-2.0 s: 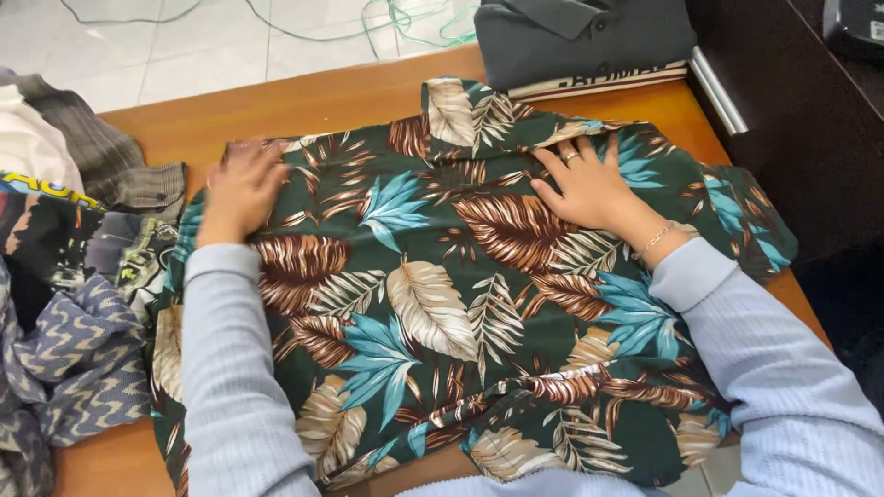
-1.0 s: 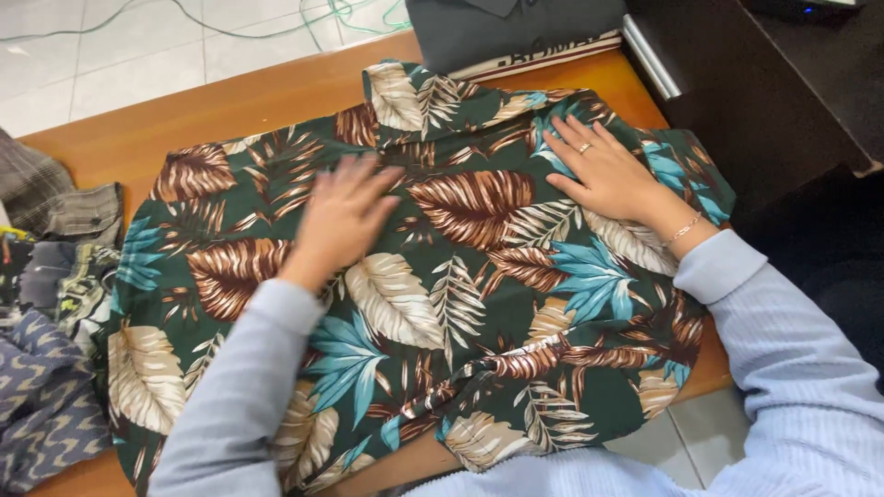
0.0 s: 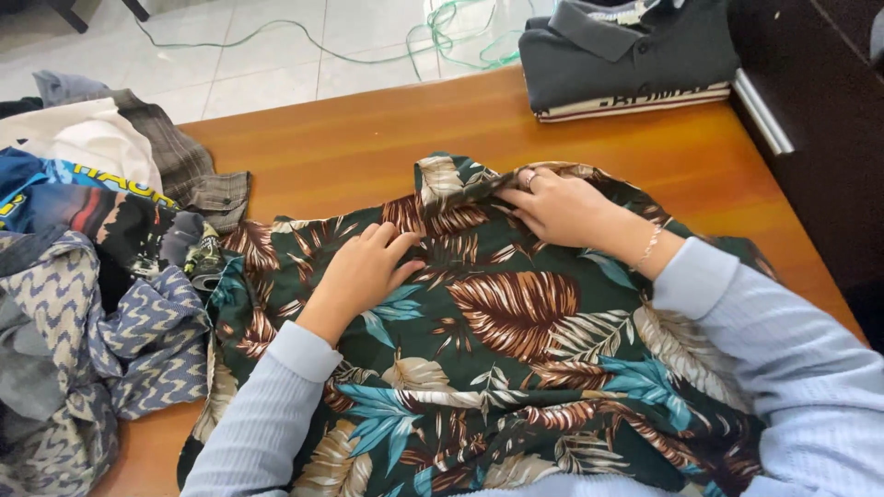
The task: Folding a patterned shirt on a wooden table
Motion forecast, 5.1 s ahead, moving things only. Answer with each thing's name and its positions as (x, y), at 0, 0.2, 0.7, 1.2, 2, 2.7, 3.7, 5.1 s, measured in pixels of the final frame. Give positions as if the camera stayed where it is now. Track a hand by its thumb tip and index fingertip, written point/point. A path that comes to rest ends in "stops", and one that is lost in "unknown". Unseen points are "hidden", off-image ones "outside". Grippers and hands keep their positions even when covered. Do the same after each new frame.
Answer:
dark green leaf-print shirt: (470, 352) (467, 338) (480, 354) (489, 338) (485, 331) (489, 331) (484, 316) (477, 226)
left hand: (419, 265)/(411, 246) (413, 265)/(416, 235) (405, 324)/(412, 284) (533, 227)/(543, 205) (588, 241)/(595, 203) (552, 258)/(554, 216) (406, 220)/(406, 189) (294, 110)/(265, 73)
right hand: (514, 212)/(505, 194) (515, 188)/(513, 145) (534, 231)/(531, 190) (550, 256)/(540, 222) (565, 264)/(562, 224) (570, 260)/(563, 215) (567, 220)/(567, 174) unknown

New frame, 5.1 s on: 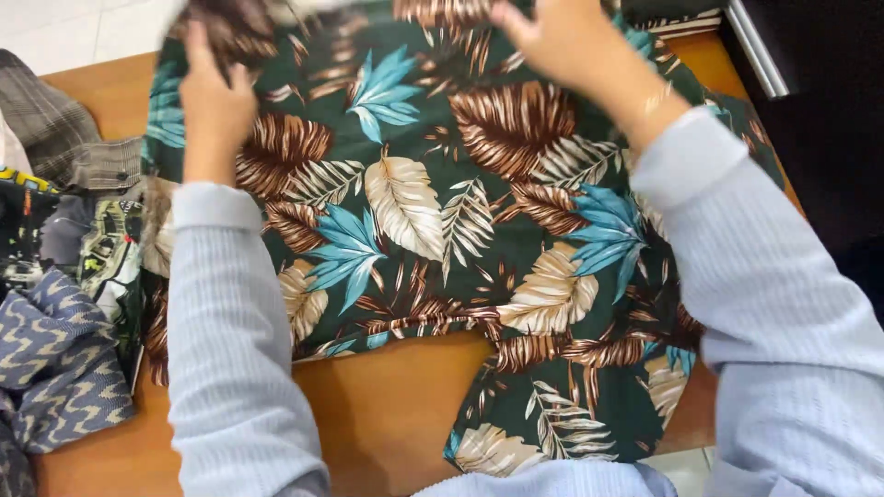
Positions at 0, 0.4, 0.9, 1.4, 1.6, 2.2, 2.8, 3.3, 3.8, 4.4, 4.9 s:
dark green leaf-print shirt: (449, 200) (464, 231) (461, 242) (456, 248) (454, 248) (470, 254) (464, 248) (463, 197) (462, 204) (467, 221) (477, 240)
left hand: (239, 70)/(201, 25) (412, 321)/(410, 273) (252, 313)/(217, 286) (624, 354)/(634, 296) (583, 354)/(603, 311) (239, 368)/(239, 326) (219, 411)/(240, 399) (193, 245)/(194, 241) (206, 314)/(180, 320) (192, 327)/(171, 301) (195, 343)/(167, 335)

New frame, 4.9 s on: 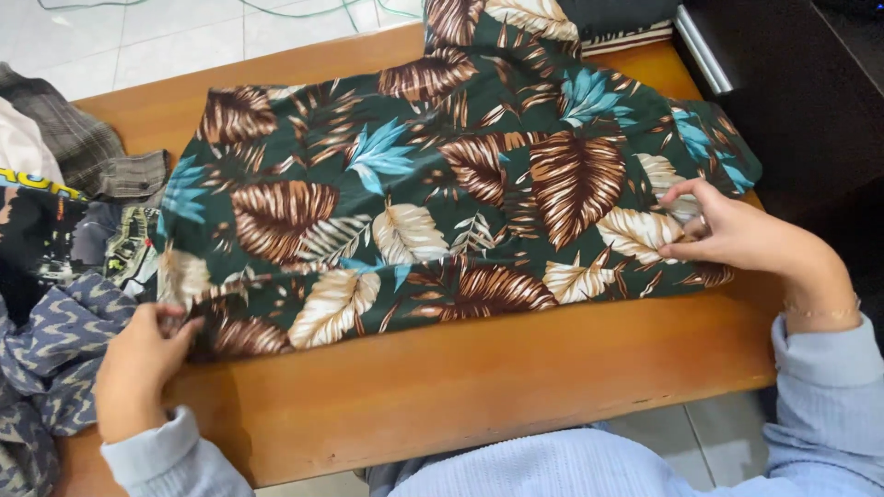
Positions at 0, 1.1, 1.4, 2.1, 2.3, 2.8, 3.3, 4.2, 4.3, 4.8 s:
dark green leaf-print shirt: (456, 207) (451, 206) (449, 209) (449, 205) (446, 207) (460, 215) (469, 223) (466, 228) (466, 228) (457, 232)
left hand: (199, 324)/(172, 319) (289, 297)/(277, 264) (244, 288)/(201, 267) (557, 234)/(555, 186) (472, 227)/(473, 188) (311, 255)/(291, 217) (458, 221)/(465, 185) (263, 191)/(255, 168) (262, 187)/(255, 166) (251, 143)/(263, 109)
right hand: (663, 252)/(666, 208) (560, 255)/(546, 215) (550, 221)/(540, 170) (538, 225)/(528, 183) (537, 219)/(524, 176) (552, 232)/(531, 186) (533, 200)/(515, 160) (472, 16)/outside (464, 21)/outside (492, 15)/outside

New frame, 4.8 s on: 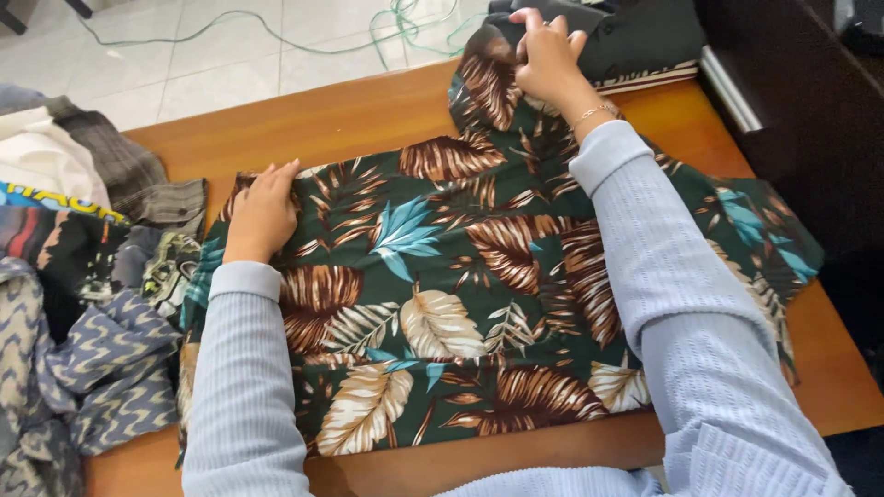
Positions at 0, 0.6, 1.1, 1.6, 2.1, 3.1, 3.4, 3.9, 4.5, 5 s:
dark green leaf-print shirt: (490, 290) (486, 338) (493, 337) (489, 327) (498, 323) (491, 323) (503, 316) (500, 312) (497, 312) (482, 315)
left hand: (283, 199)/(295, 163) (269, 310)/(272, 297) (258, 329)/(302, 292) (617, 354)/(607, 303) (570, 339)/(557, 333) (376, 242)/(378, 210) (281, 249)/(268, 223) (259, 231)/(248, 240) (268, 242)/(241, 221) (533, 295)/(526, 241)
right hand: (534, 66)/(511, 24) (680, 245)/(687, 234) (709, 284)/(677, 267) (639, 154)/(658, 130) (653, 180)/(649, 155) (568, 239)/(573, 192) (577, 237)/(575, 182) (588, 216)/(588, 176) (591, 217)/(590, 174) (541, 281)/(528, 232)

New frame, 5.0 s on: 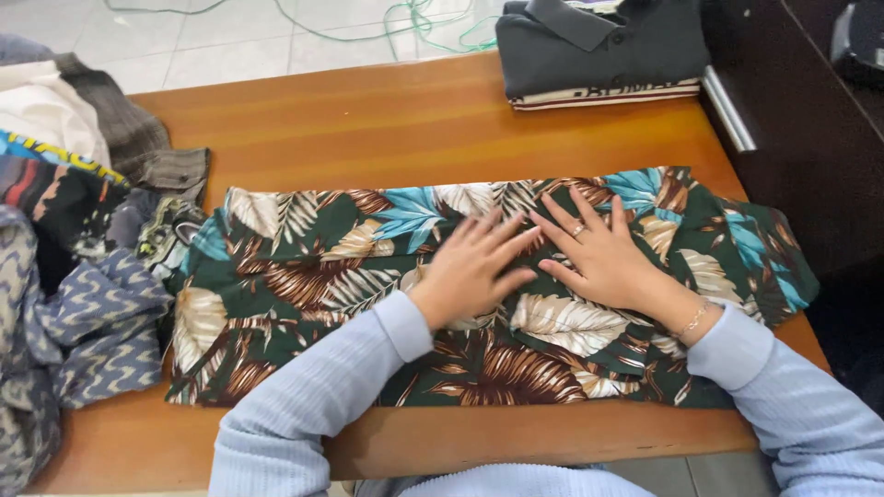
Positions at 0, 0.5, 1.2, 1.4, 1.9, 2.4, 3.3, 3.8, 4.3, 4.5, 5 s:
dark green leaf-print shirt: (481, 293) (499, 281) (481, 289) (484, 285) (498, 286) (488, 300) (375, 290) (365, 272) (430, 266) (443, 261) (447, 278)
left hand: (532, 276)/(531, 224) (311, 213)/(277, 195) (484, 244)/(464, 218) (589, 225)/(568, 198) (457, 278)/(459, 239) (295, 255)/(261, 230) (287, 347)/(266, 305) (311, 343)/(286, 308) (411, 312)/(398, 285) (390, 299)/(399, 266) (361, 400)/(383, 384)
right hand: (541, 266)/(532, 217) (547, 253)/(535, 201) (631, 309)/(600, 285) (617, 176)/(594, 146) (561, 248)/(555, 196) (554, 271)/(558, 222) (404, 273)/(378, 227) (406, 196)/(386, 170) (455, 229)/(446, 189) (469, 196)/(454, 156) (580, 349)/(540, 329)

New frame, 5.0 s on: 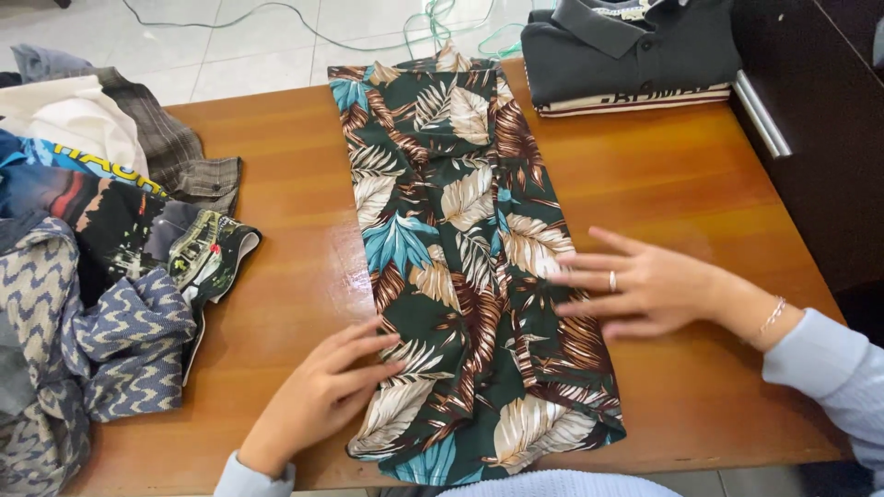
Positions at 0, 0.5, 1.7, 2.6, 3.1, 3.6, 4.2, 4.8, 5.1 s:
dark green leaf-print shirt: (466, 262) (466, 266) (447, 214) (463, 217) (467, 223) (460, 215) (460, 218) (465, 216) (463, 224)
left hand: (382, 380)/(403, 365) (399, 374)/(415, 364) (354, 344)/(334, 300) (503, 349)/(508, 307) (472, 299)/(446, 277) (449, 276)/(445, 267) (430, 297)/(434, 256) (458, 370)/(467, 319) (348, 345)/(393, 316)
right hand: (600, 333)/(558, 313) (574, 351)/(547, 348) (581, 312)/(565, 240) (504, 323)/(491, 272) (548, 275)/(565, 261) (561, 253)/(566, 241) (494, 351)/(475, 297) (499, 353)/(475, 302) (557, 282)/(522, 271)

